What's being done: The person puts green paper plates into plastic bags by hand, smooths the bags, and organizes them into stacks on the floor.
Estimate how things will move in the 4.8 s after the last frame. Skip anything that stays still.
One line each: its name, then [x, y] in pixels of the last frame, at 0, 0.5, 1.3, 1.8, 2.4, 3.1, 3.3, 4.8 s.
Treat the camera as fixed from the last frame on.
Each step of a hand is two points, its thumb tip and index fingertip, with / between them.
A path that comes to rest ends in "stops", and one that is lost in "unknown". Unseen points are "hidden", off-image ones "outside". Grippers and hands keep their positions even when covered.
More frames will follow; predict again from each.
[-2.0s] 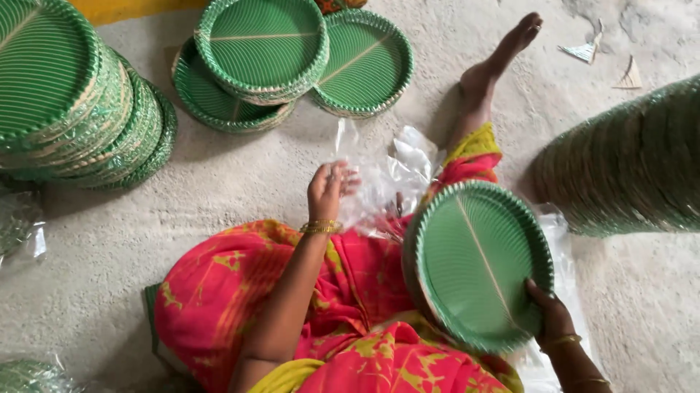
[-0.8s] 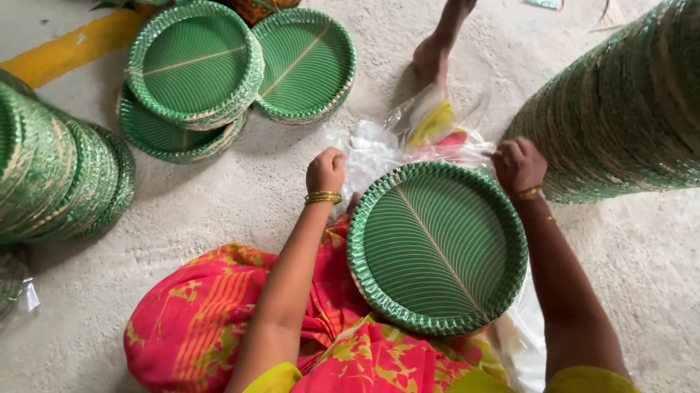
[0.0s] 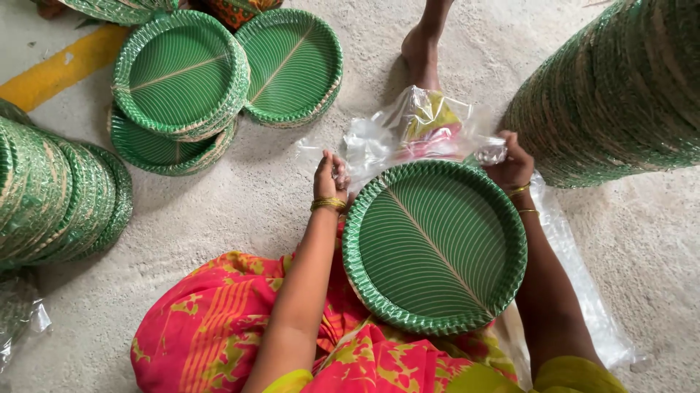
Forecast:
stack of green paper plates: [435, 246] [435, 246] [435, 246] [435, 246] [435, 246] [430, 216] [430, 221] hidden
clear plastic bag: [418, 131] [422, 129] [421, 149] [437, 198] [429, 231] [435, 215] [437, 218] hidden
left hand: [326, 151]/[335, 163] [338, 156]/[349, 165] [347, 221]/[343, 229] [382, 294]/[368, 290] [355, 323]/[343, 318] [371, 222]/[371, 214] [372, 224]/[365, 211] [356, 198]/[339, 160]
right hand: [514, 133]/[502, 136] [479, 165]/[474, 158] [497, 195]/[505, 192] [548, 203]/[544, 211] [522, 274]/[524, 276] [507, 286]/[522, 263] [511, 265]/[525, 250] unknown

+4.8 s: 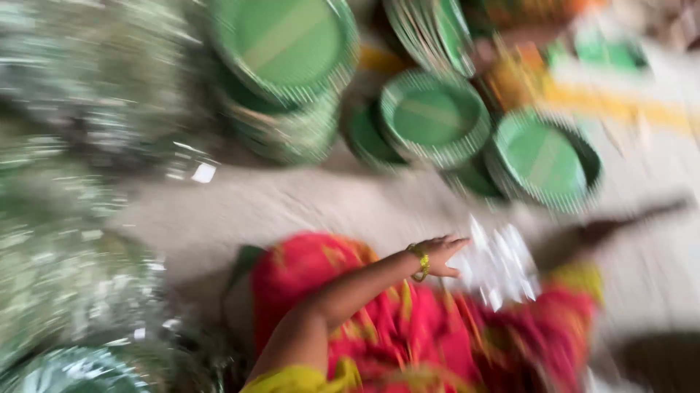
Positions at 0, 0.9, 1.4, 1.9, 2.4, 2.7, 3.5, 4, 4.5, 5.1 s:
clear plastic bag: hidden [491, 275] [486, 287] [456, 305] [461, 297] [469, 335] [500, 349] [503, 331] [518, 333] [514, 342]
left hand: [460, 271]/[468, 233] [471, 298]/[483, 303] [483, 345]/[489, 326] [449, 281]/[462, 275] [452, 288]/[449, 254] [429, 271]/[418, 249] [433, 299]/[425, 268] [507, 387]/[538, 351] [494, 332]/[512, 327] [483, 391]/[501, 330]

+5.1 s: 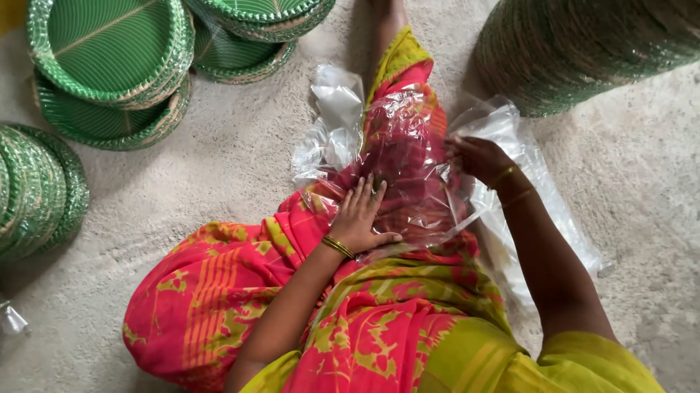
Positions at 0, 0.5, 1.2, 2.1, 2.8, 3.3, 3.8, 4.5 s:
stack of green paper plates: [262, 9] [262, 9] [262, 9] [307, 16] [392, 198] [366, 243] stops
clear plastic bag: [399, 180] [401, 186] [297, 196] [203, 176] [218, 177] [242, 221] [339, 113] [365, 82]
left hand: [399, 242]/[381, 182] [381, 213]/[371, 173] [213, 183]/[219, 188] [210, 180]/[208, 172] [194, 186]/[201, 184] [242, 258]/[229, 248] [258, 157]/[256, 151] [317, 136]/[313, 132]
right hand: [459, 141]/[448, 145] [448, 150]/[452, 168] [384, 183]/[388, 184] [378, 54]/[378, 54] [444, 160]/[480, 100] [244, 189]/[224, 163] [432, 57]/[438, 57] [455, 95]/[456, 108]

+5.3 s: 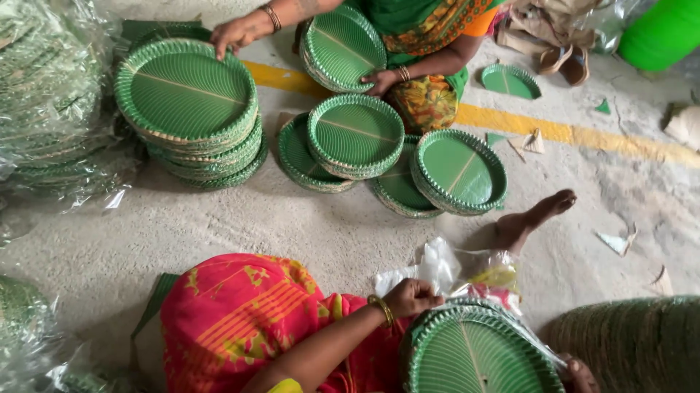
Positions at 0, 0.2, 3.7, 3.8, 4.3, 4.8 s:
stack of green paper plates: [483, 366] [483, 366] [461, 304] [453, 296] [177, 42] hidden
clear plastic bag: [487, 289] [482, 290] [461, 300] [454, 291] [197, 45] hidden
left hand: [440, 294]/[430, 300] [446, 284]/[437, 283] [438, 324]/[435, 318] [430, 317]/[430, 311] [156, 126]/[160, 114] [341, 173]/[350, 176]

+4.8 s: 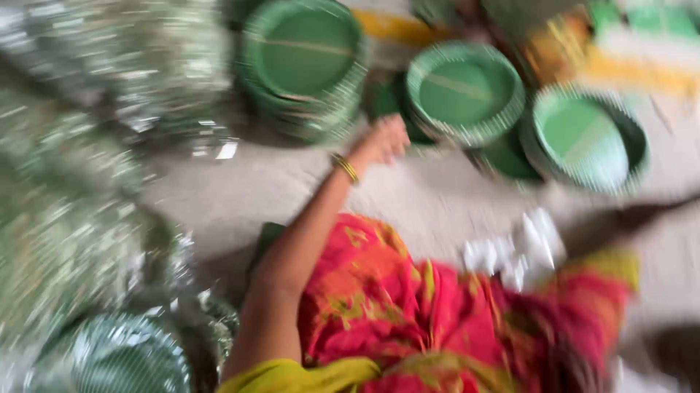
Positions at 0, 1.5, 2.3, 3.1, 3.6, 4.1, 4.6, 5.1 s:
clear plastic bag: hidden [480, 207] [434, 228] [408, 205] [467, 276] [496, 281] [486, 290] [492, 304]
bundle of clear plastic bags: [516, 251] [502, 216] stops
left hand: [387, 125]/[397, 128] [427, 204]/[428, 205] [371, 197]/[374, 202] [377, 179]/[376, 181] [445, 294]/[450, 284] [429, 262]/[436, 260] [413, 265]/[414, 270] [419, 256]/[415, 259]
right hand: [553, 360]/[552, 352] [512, 324]/[510, 318] [477, 247]/[477, 240] [485, 272]/[489, 264] [514, 289]/[504, 274] [546, 352]/[559, 346] [500, 295]/[535, 271] [566, 320]/[595, 320]

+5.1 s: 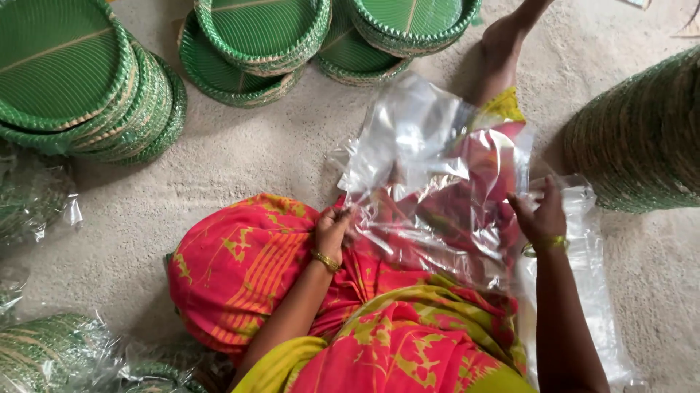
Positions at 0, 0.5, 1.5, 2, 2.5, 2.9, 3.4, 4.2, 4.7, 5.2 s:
stack of green paper plates: [413, 13] [413, 13] [413, 13] [413, 13] [413, 13] [413, 13] [413, 13] [413, 13] [413, 13] outside
clear plastic bag: [437, 218] [446, 206] [286, 240] [263, 242] [253, 237] [274, 211] [277, 220] [347, 168] [354, 170] [360, 168]
bundle of clear plastic bags: [399, 131] [399, 131] [401, 131] [413, 125] [412, 118] stops
left hand: [351, 209]/[350, 213] [364, 205]/[361, 216] [206, 258]/[193, 264] [194, 248]/[179, 240] [211, 222]/[206, 212] [184, 191]/[174, 188] [380, 179]/[367, 173] [339, 151]/[336, 152] [344, 151]/[344, 152] [354, 163]/[348, 166]
right hand: [509, 198]/[536, 184] [386, 223]/[382, 209] [387, 191]/[374, 173] [431, 168]/[433, 164] [369, 173]/[363, 166] [358, 178]/[354, 168] [377, 169]/[380, 172] [362, 138]/[364, 137] [425, 30]/[408, 59] [451, 26]/[446, 32]

